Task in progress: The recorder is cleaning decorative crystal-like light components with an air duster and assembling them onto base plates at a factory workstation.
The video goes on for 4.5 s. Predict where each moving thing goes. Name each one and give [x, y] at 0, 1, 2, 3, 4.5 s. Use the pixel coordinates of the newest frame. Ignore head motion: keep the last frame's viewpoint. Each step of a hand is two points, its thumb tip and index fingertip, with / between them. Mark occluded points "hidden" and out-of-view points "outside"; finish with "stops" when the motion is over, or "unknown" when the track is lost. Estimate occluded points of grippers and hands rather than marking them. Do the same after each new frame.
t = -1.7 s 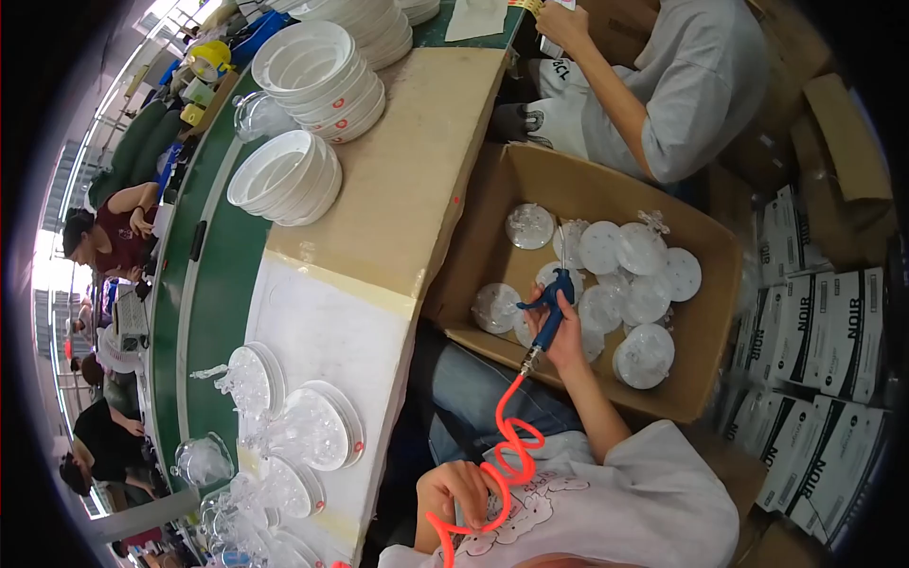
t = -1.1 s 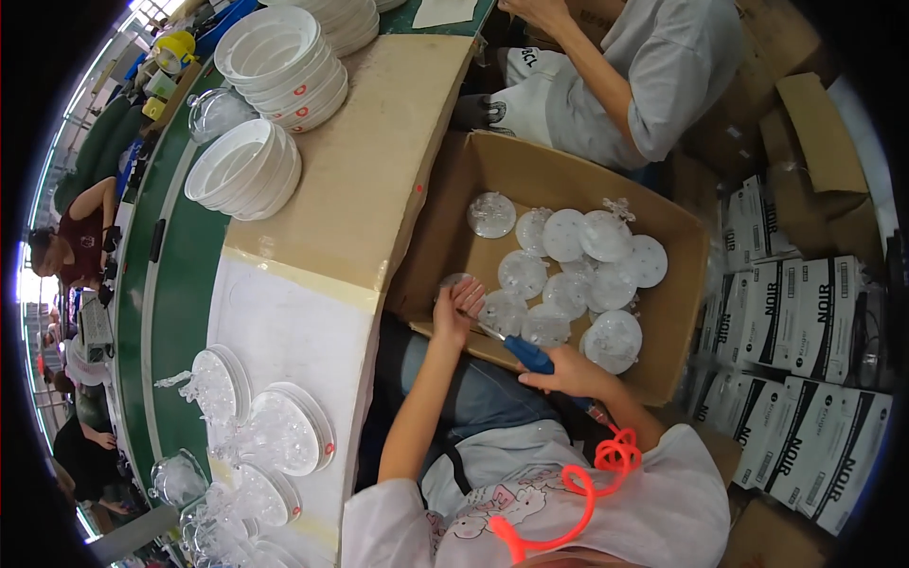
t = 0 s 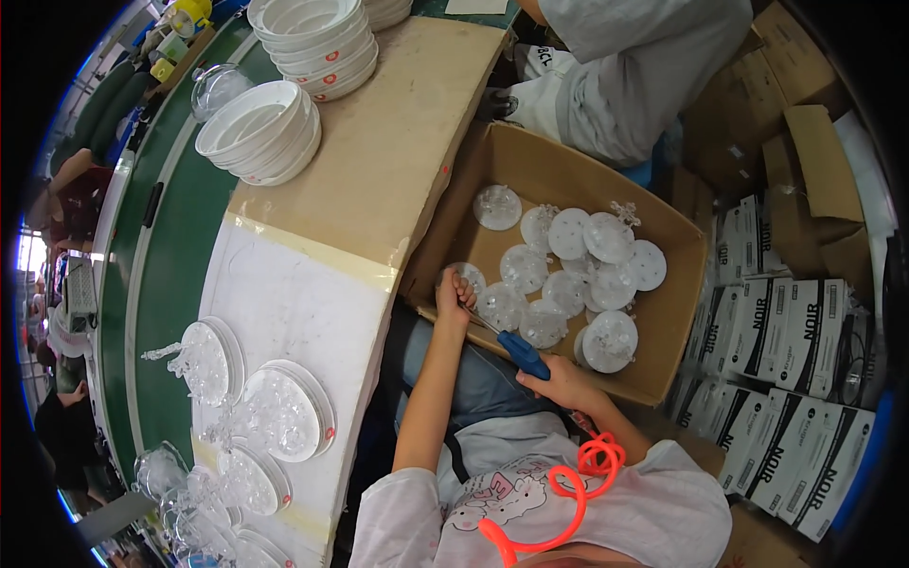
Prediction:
left hand: [454, 263]/[451, 285] [451, 264]/[451, 284] [436, 268]/[456, 258] [431, 273]/[442, 266] [431, 270]/[454, 271]

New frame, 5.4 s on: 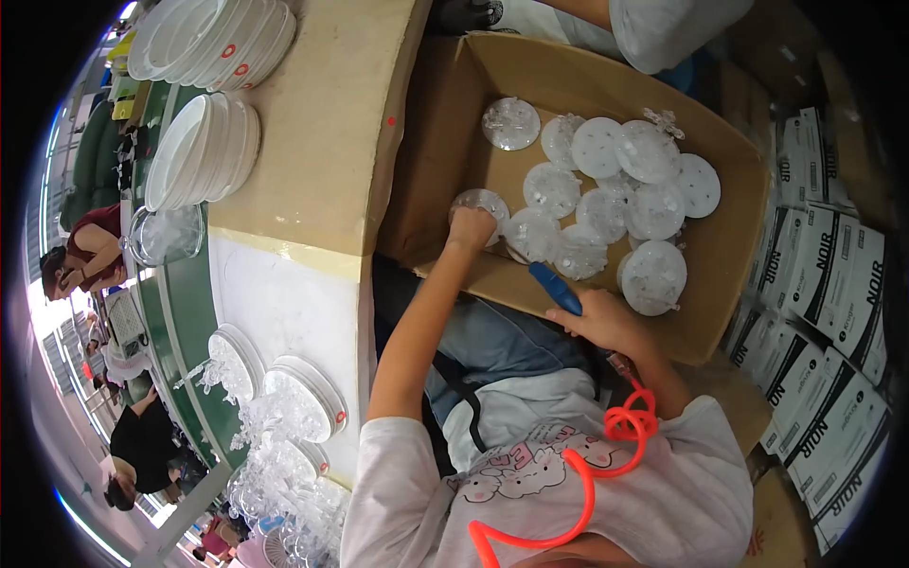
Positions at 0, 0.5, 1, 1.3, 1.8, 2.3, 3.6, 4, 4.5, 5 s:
blue air duster gun with orange coiled hose: [555, 288] [601, 248] [592, 266] [602, 260] [610, 265] [556, 291] [548, 302] [565, 291] [557, 301] [563, 296]
crystal ornament on round white base: [480, 214] [541, 253] [525, 290] [533, 279] [501, 181] [499, 177] [485, 188] stops
left hand: [478, 228]/[477, 228] [471, 298]/[477, 286] [482, 297]/[471, 263] [449, 255]/[489, 248] [458, 183]/[468, 168] [464, 175]/[476, 165] [452, 182]/[464, 177] stops
right hand: [553, 320]/[574, 319] [576, 271]/[574, 251] [574, 295]/[570, 274] [587, 295]/[580, 274] [592, 291]/[587, 279] [551, 326]/[545, 314] [546, 334]/[544, 324] [559, 322]/[558, 316] stops

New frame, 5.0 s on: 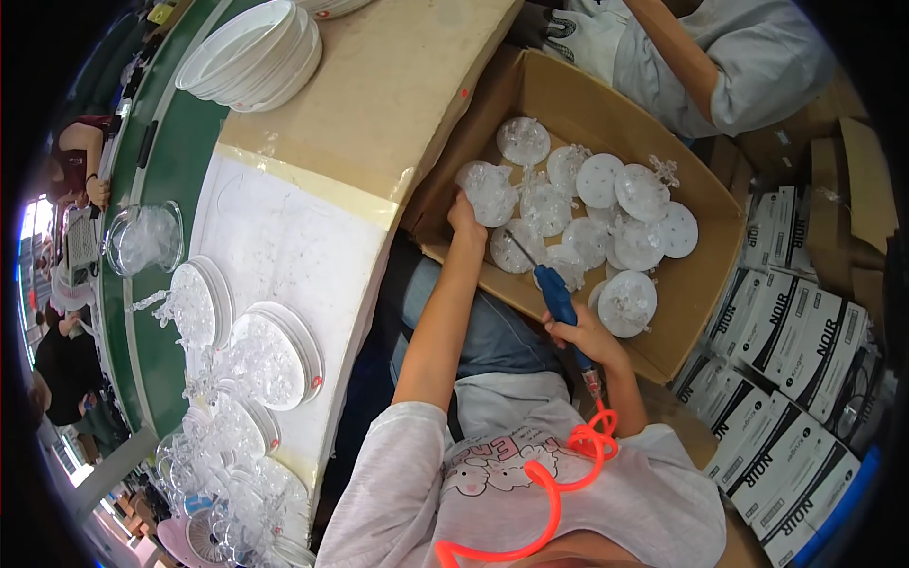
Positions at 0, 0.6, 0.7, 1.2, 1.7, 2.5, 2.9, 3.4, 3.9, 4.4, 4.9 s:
blue air duster gun with orange coiled hose: [555, 298] [569, 290] [559, 297] [549, 295] [555, 300] [547, 299] [556, 297] [581, 296] [582, 295] [583, 294] [621, 294]
crystal ornament on round white base: [487, 195] [487, 195] [487, 195] [490, 196] [491, 195] [493, 194] [492, 193] [541, 183] [288, 168] [301, 175] [301, 175]
left hand: [457, 181]/[469, 181] [458, 182]/[469, 181] [458, 183]/[470, 181] [461, 183]/[472, 180] [463, 183]/[475, 179] [464, 184]/[474, 178] [463, 183]/[474, 180] [509, 170]/[518, 171] [243, 199]/[259, 170] [261, 263]/[234, 261] [543, 247]/[543, 244]
right hand: [548, 328]/[546, 323] [558, 321]/[554, 314] [552, 328]/[549, 320] [541, 326]/[539, 318] [548, 330]/[547, 323] [539, 324]/[540, 320] [546, 323]/[547, 317] [567, 316]/[564, 317] unknown

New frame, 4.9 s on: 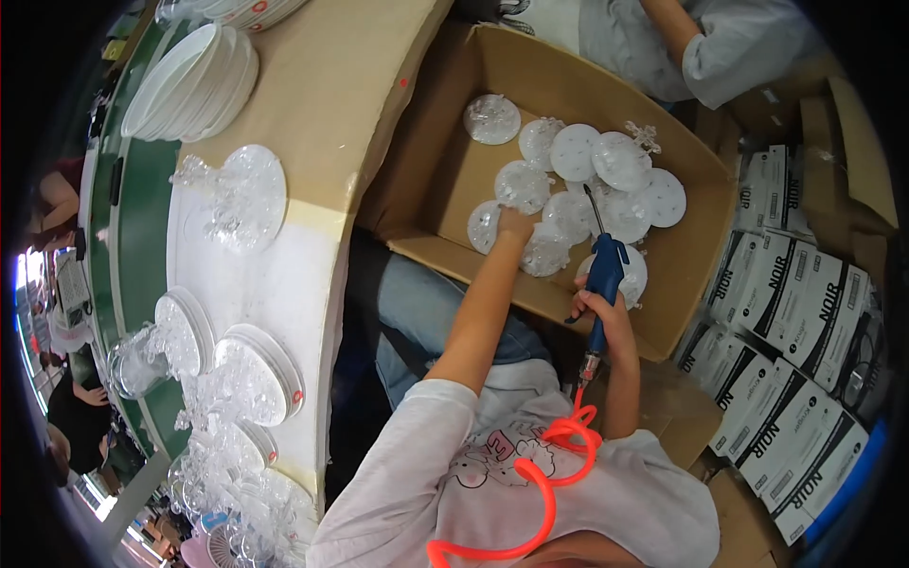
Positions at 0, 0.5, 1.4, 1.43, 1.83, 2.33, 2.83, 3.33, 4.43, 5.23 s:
blue air duster gun with orange coiled hose: [605, 274] [581, 257] [578, 244] [576, 243] [546, 278] [531, 276] [522, 275] [521, 275] [542, 274] [545, 276]
crystal ornament on round white base: [494, 227] [514, 214] [502, 241] [500, 239] [471, 166] [474, 178] [479, 180] [480, 181] [460, 171] hidden
left hand: [525, 226]/[525, 222] [496, 196]/[493, 192] [445, 212]/[487, 205] [444, 207]/[484, 199] [440, 140]/[462, 138] [446, 149]/[466, 153] [456, 148]/[474, 151] [448, 152]/[472, 156] [427, 152]/[448, 143] unknown
right hand: [585, 289]/[579, 281] [562, 277]/[561, 266] [558, 270]/[557, 259] [556, 269]/[553, 256] [541, 314]/[534, 298] [530, 309]/[522, 298] [520, 308]/[515, 296] [519, 309]/[515, 297] [538, 310]/[534, 298] [542, 303]/[537, 294]

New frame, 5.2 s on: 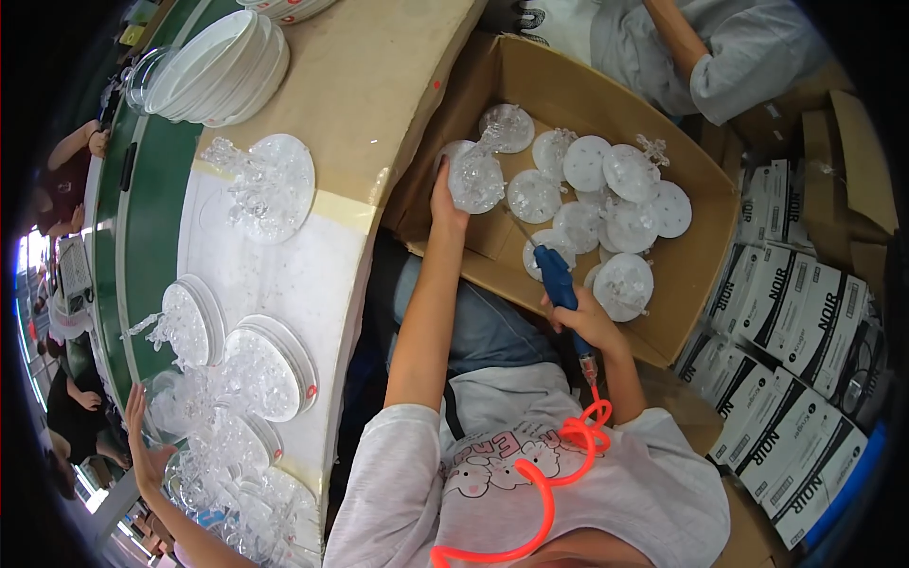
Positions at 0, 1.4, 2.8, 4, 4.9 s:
blue air duster gun with orange coiled hose: [557, 281] [538, 283] [548, 273] [572, 260] [558, 260]
crystal ornament on round white base: hidden [473, 178] [470, 180] [365, 88] [349, 98]
right hand: [554, 308]/[549, 299] [538, 318]/[532, 305] [550, 308]/[542, 293] [553, 287]/[549, 271] [542, 292]/[536, 275]

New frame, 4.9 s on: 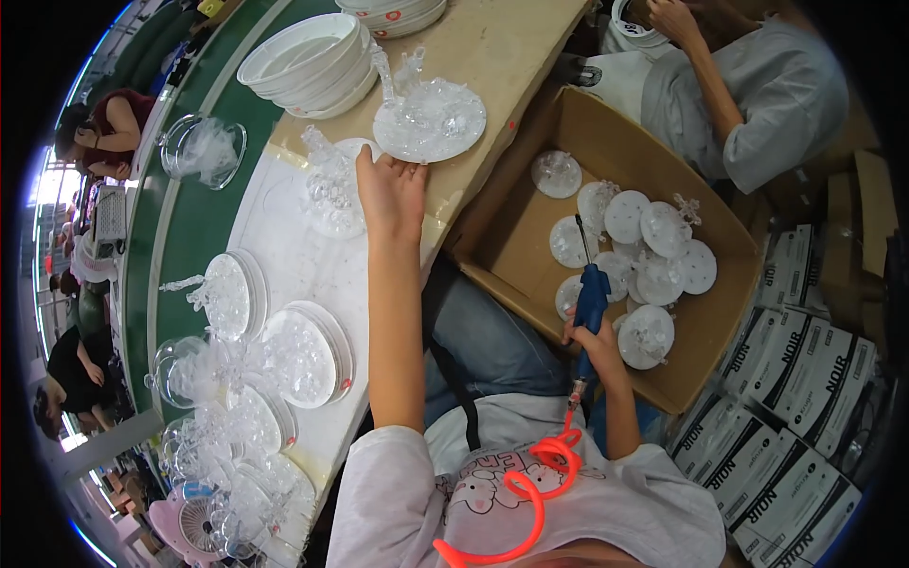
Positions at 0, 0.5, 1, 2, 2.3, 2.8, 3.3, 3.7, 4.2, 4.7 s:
blue air duster gun with orange coiled hose: [592, 301] [579, 299] [572, 306] [560, 318] [551, 329] [554, 328] [554, 327] [582, 305] [586, 316] [597, 306]
left hand: [363, 146]/[402, 135] [396, 177]/[418, 165] [420, 209]/[414, 184] [537, 236]/[540, 235] [538, 223]/[545, 239] [528, 216]/[524, 235] [526, 215]/[518, 232] [547, 212]/[536, 202] [565, 190]/[556, 168] [560, 176]/[543, 185]

